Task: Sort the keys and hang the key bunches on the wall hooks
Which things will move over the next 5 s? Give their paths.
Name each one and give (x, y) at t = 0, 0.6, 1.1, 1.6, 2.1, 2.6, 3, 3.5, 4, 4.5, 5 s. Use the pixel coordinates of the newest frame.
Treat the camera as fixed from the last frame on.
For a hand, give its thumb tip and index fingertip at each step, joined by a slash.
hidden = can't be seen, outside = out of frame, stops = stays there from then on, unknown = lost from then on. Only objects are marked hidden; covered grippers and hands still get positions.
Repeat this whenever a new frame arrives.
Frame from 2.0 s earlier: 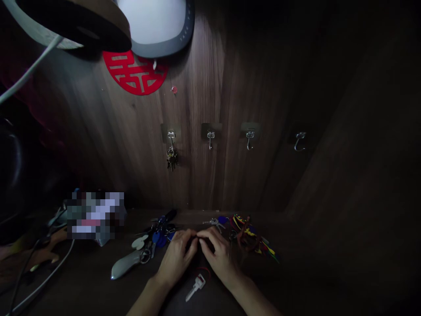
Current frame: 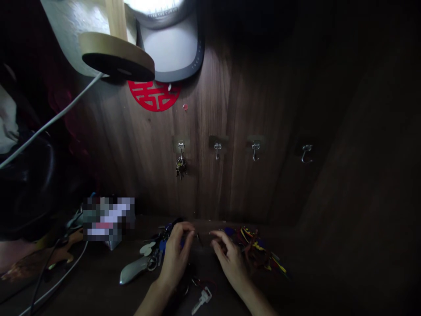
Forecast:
key bunch with yellow tag: (197, 239) (174, 174) (180, 166) stops
bunch of silver keys: hidden hidden hidden hidden hidden (229, 265) (229, 264) (224, 252) (213, 268) (207, 254) (204, 256)
left hand: (191, 232)/(194, 232) (175, 165)/(176, 167) (179, 155)/(181, 157) (177, 162)/(181, 158) (181, 191)/(183, 182) (192, 241)/(197, 237) (199, 259)/(207, 262) (201, 260)/(208, 261) (207, 268)/(211, 251) (200, 252)/(204, 248) (200, 248)/(203, 251)
right hand: (213, 240)/(209, 235) (215, 243)/(209, 240) (217, 243)/(209, 240) (219, 242)/(211, 240) (223, 239)/(216, 236) (235, 234)/(229, 233) (232, 255)/(235, 260) (227, 255)/(227, 259) (211, 250)/(214, 255) (205, 263)/(206, 250) (207, 256)/(206, 258)

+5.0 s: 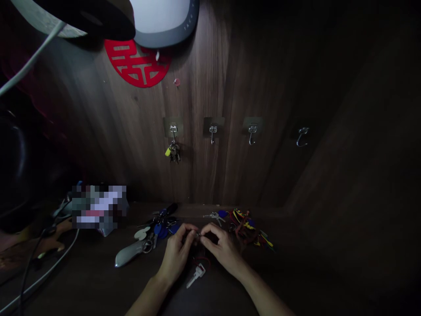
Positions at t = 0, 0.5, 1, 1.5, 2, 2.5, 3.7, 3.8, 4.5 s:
bunch of silver keys: (199, 237) (201, 234) (192, 227) (160, 165) (174, 148) (174, 150) (170, 153) stops
small set of silver keys: (213, 216) (213, 216) (213, 216) (213, 216) (213, 216) (213, 216) (213, 216) (213, 218) (210, 233)
left hand: (195, 231)/(198, 233) (198, 234)/(202, 235) (190, 217)/(191, 222) (164, 153)/(165, 158) (175, 143)/(172, 139) (175, 148)/(173, 142) (200, 243)/(209, 241) (202, 248)/(213, 249) (199, 244)/(208, 242)
right hand: (202, 237)/(201, 239) (205, 231)/(204, 236) (210, 225)/(207, 228) (212, 222)/(209, 226) (212, 222)/(210, 226) (212, 222)/(210, 226) (224, 222)/(217, 211) (222, 227)/(213, 212) (217, 222)/(215, 228)

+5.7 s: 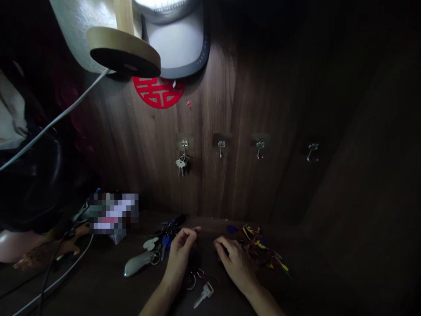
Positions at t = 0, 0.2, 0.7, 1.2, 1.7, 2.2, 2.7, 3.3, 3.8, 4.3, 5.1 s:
small set of silver keys: (196, 239) (191, 234) (178, 176) (184, 163) (183, 162) (182, 166) stops
blue-headed keys with blue fob: (167, 241) (167, 241) (167, 241) (167, 241) (167, 241) (167, 241) (167, 241) (184, 253) (178, 255) stops
key bunch with long grey fob: (143, 258) (143, 258) (143, 258) (143, 258) (143, 258) (143, 258) (152, 257) (134, 261) (124, 263) (124, 266) (135, 272)
left hand: (196, 232)/(195, 241) (191, 225)/(191, 227) (179, 173)/(177, 167) (186, 157)/(184, 155) (187, 165)/(184, 156) (180, 199)/(184, 192) (155, 234)/(162, 227) (177, 257)/(184, 247) (169, 251)/(172, 239) (162, 246)/(166, 246) (171, 247)/(174, 246)
right hand: (218, 242)/(214, 249) (217, 243)/(214, 248) (216, 243)/(213, 249) (217, 244)/(214, 250) (218, 244)/(214, 251) (217, 244)/(213, 249) (217, 245)/(214, 250) (227, 239)/(225, 245) (229, 236)/(228, 241) (234, 231)/(234, 238) (239, 237)/(235, 240)

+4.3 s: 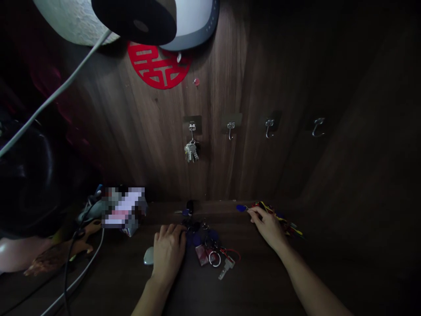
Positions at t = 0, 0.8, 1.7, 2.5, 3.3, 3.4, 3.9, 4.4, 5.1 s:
round blue key fob: (241, 208) (240, 212) (236, 225) (234, 142) (232, 146) stops
key bunch with long grey fob: (153, 255) (166, 258) (174, 247) stops
left hand: (182, 232)/(185, 231) (193, 232)/(194, 230) (241, 224)/(238, 227) unknown
right hand: (249, 209)/(248, 215) (252, 214)/(248, 217) (244, 223)/(242, 226) (239, 134)/(239, 139) (236, 187)/(236, 191) (237, 200)/(237, 204) (246, 219)/(234, 214) (239, 224)/(232, 226) (231, 228)/(229, 233)

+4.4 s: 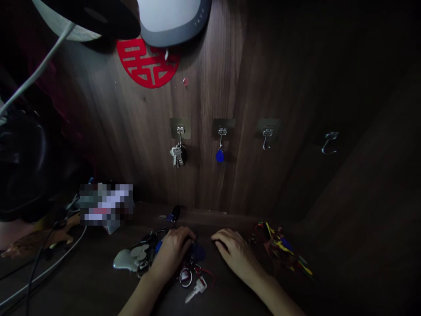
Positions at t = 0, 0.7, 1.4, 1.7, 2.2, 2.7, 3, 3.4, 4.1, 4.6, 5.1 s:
blue fob with metal rings: (197, 253) (198, 245) (206, 245) (213, 242) (234, 180) (224, 167) (217, 169) stops
silver key on red loop: (197, 288) (197, 288) (197, 288) (197, 288) (197, 288) (197, 288) (197, 288) (197, 288) (190, 298) (198, 288) (198, 288)
key bunch with red tags: (187, 273) (187, 273) (187, 273) (187, 273) (187, 273) (187, 273) (187, 273) (187, 273) (179, 273) (200, 260) (212, 273)
blue-headed keys with blue fob: (163, 253) (163, 253) (163, 253) (163, 253) (163, 253) (163, 253) (163, 253) (163, 253) (163, 253) (175, 243) (185, 251)
left hand: (191, 239)/(196, 243) (198, 232)/(195, 235) (203, 238)/(203, 243) (201, 238)/(204, 239) (192, 233)/(196, 232) (190, 232)/(195, 230) (189, 230)/(193, 229) (186, 229)/(190, 227) (165, 222)/(172, 220) (173, 237)/(172, 239) (184, 239)/(184, 243)
right hand: (219, 242)/(210, 243) (204, 246)/(202, 251) (210, 234)/(210, 238) (216, 226)/(214, 231) (232, 160)/(224, 155) (222, 148)/(227, 145) (217, 164)/(226, 158) (222, 202)/(225, 187) (193, 289)/(180, 263) (207, 249)/(206, 255) (211, 241)/(217, 259)

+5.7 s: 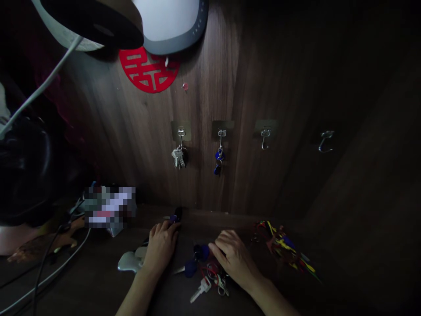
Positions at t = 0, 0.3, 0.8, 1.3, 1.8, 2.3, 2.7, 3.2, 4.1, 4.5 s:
key bunch with red tags: (214, 271) (214, 271) (214, 271) (214, 271) (214, 271) (214, 271) (214, 271) (218, 270) (245, 279) (258, 289)
black remote fob with key: (176, 216) (182, 224) (202, 239) (188, 226) (192, 225) (184, 219) stops
blue-headed keys with blue fob: (195, 259) (195, 259) (195, 259) (195, 259) (195, 259) (197, 254) (201, 245) (203, 244) (206, 240) (206, 240)
left hand: (174, 232)/(179, 224) (181, 229)/(186, 219) (199, 235)/(199, 220) (185, 228)/(185, 212) (183, 231)/(189, 225) (184, 243)/(200, 241) (179, 238)/(192, 234) (184, 237)/(192, 240) (201, 267)/(202, 273) (199, 258)/(201, 264)
right hand: (211, 242)/(217, 257) (213, 241)/(218, 256) (214, 239)/(210, 239) (219, 246)/(213, 243) (210, 254)/(204, 254) (214, 251)/(204, 250) (220, 243)/(211, 240) (230, 236)/(225, 240) (266, 282)/(268, 292) (291, 310)/(282, 314)

